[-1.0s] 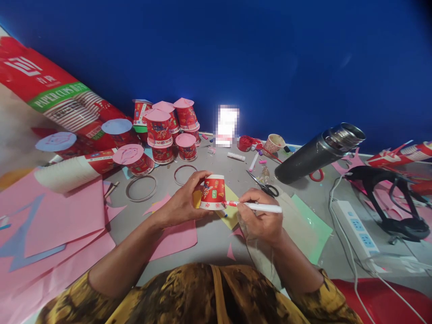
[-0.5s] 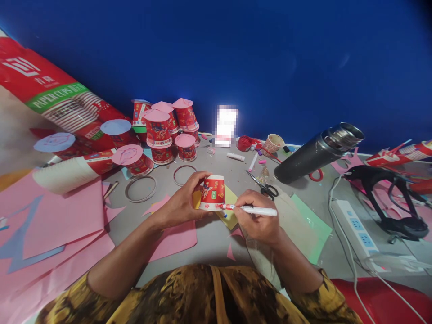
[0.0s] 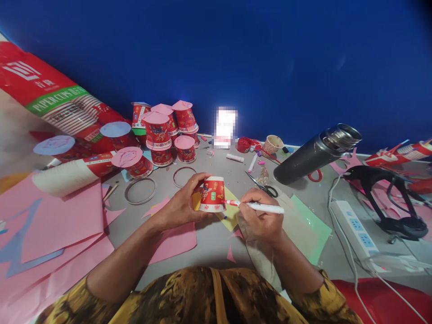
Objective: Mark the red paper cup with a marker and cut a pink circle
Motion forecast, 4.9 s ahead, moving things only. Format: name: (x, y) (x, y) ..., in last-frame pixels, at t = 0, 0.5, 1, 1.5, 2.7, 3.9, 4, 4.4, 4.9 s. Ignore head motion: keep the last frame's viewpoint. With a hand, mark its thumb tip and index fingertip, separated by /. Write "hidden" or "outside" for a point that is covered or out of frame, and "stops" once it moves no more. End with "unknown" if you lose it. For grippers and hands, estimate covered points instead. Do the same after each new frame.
red paper cup: (213, 194) (214, 190) (212, 184) (208, 183) (207, 173) (191, 155) (198, 155) (204, 166) (206, 169)
white marker with red tip: (257, 206) (245, 191) (247, 181) (241, 179) (261, 164) stops
white marker with blue end: hidden (219, 211) (219, 211) (219, 211) (219, 211) (210, 205) (212, 203) (248, 171) (248, 182)
left hand: (213, 213)/(211, 177) (213, 207)/(212, 176) (213, 197)/(207, 172) (212, 191)/(205, 168) (206, 185)/(198, 159) (198, 164)/(176, 142) (203, 167)/(183, 144) (205, 180)/(196, 155) (207, 181)/(199, 156)
right hand: (240, 203)/(240, 206) (239, 188)/(235, 183) (243, 181)/(240, 172) (243, 179)/(237, 167) (263, 175)/(257, 173) (210, 203)/(218, 199) (212, 202)/(218, 201) (244, 175)/(244, 167) (237, 186)/(239, 171)

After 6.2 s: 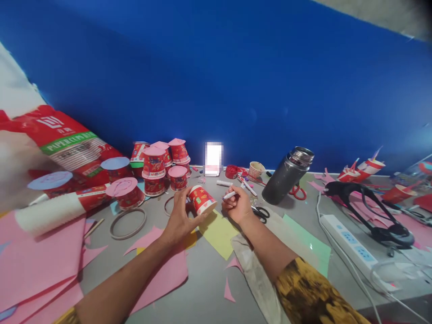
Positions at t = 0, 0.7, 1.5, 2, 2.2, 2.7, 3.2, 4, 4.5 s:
red paper cup: (201, 200) (197, 200) (200, 203) (200, 203) (204, 208) stops
white marker with blue end: (231, 194) (223, 198) (233, 191) (232, 192) (229, 194) (228, 206) stops
left hand: (206, 212)/(196, 188) (202, 210)/(191, 187) (202, 213)/(192, 190) (202, 215)/(196, 191) (200, 221)/(202, 192) stops
right hand: (229, 185)/(233, 194) (222, 194)/(224, 202) (228, 187)/(232, 193) (226, 187)/(230, 196) (223, 190)/(225, 197) (216, 206)/(218, 212) stops

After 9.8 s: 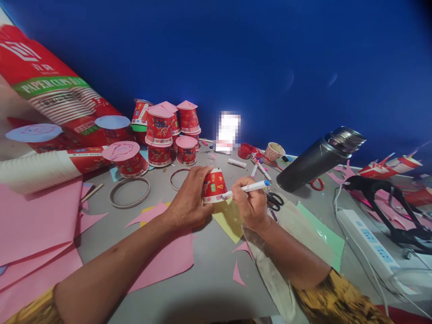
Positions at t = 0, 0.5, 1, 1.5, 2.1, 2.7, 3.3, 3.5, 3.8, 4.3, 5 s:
red paper cup: (215, 186) (215, 186) (215, 187) (214, 183) (212, 180) (210, 177) (212, 181) stops
left hand: (210, 201)/(217, 171) (211, 201)/(217, 171) (212, 201)/(218, 171) (208, 198)/(213, 167) (214, 194)/(207, 161) (205, 191)/(207, 163) (206, 193)/(210, 166) stops
right hand: (234, 186)/(234, 194) (232, 186)/(232, 195) (230, 188)/(230, 196) (234, 185)/(231, 184) (231, 187)/(231, 182) (235, 185)/(231, 188) (232, 186)/(230, 193) (231, 186)/(230, 193) stops

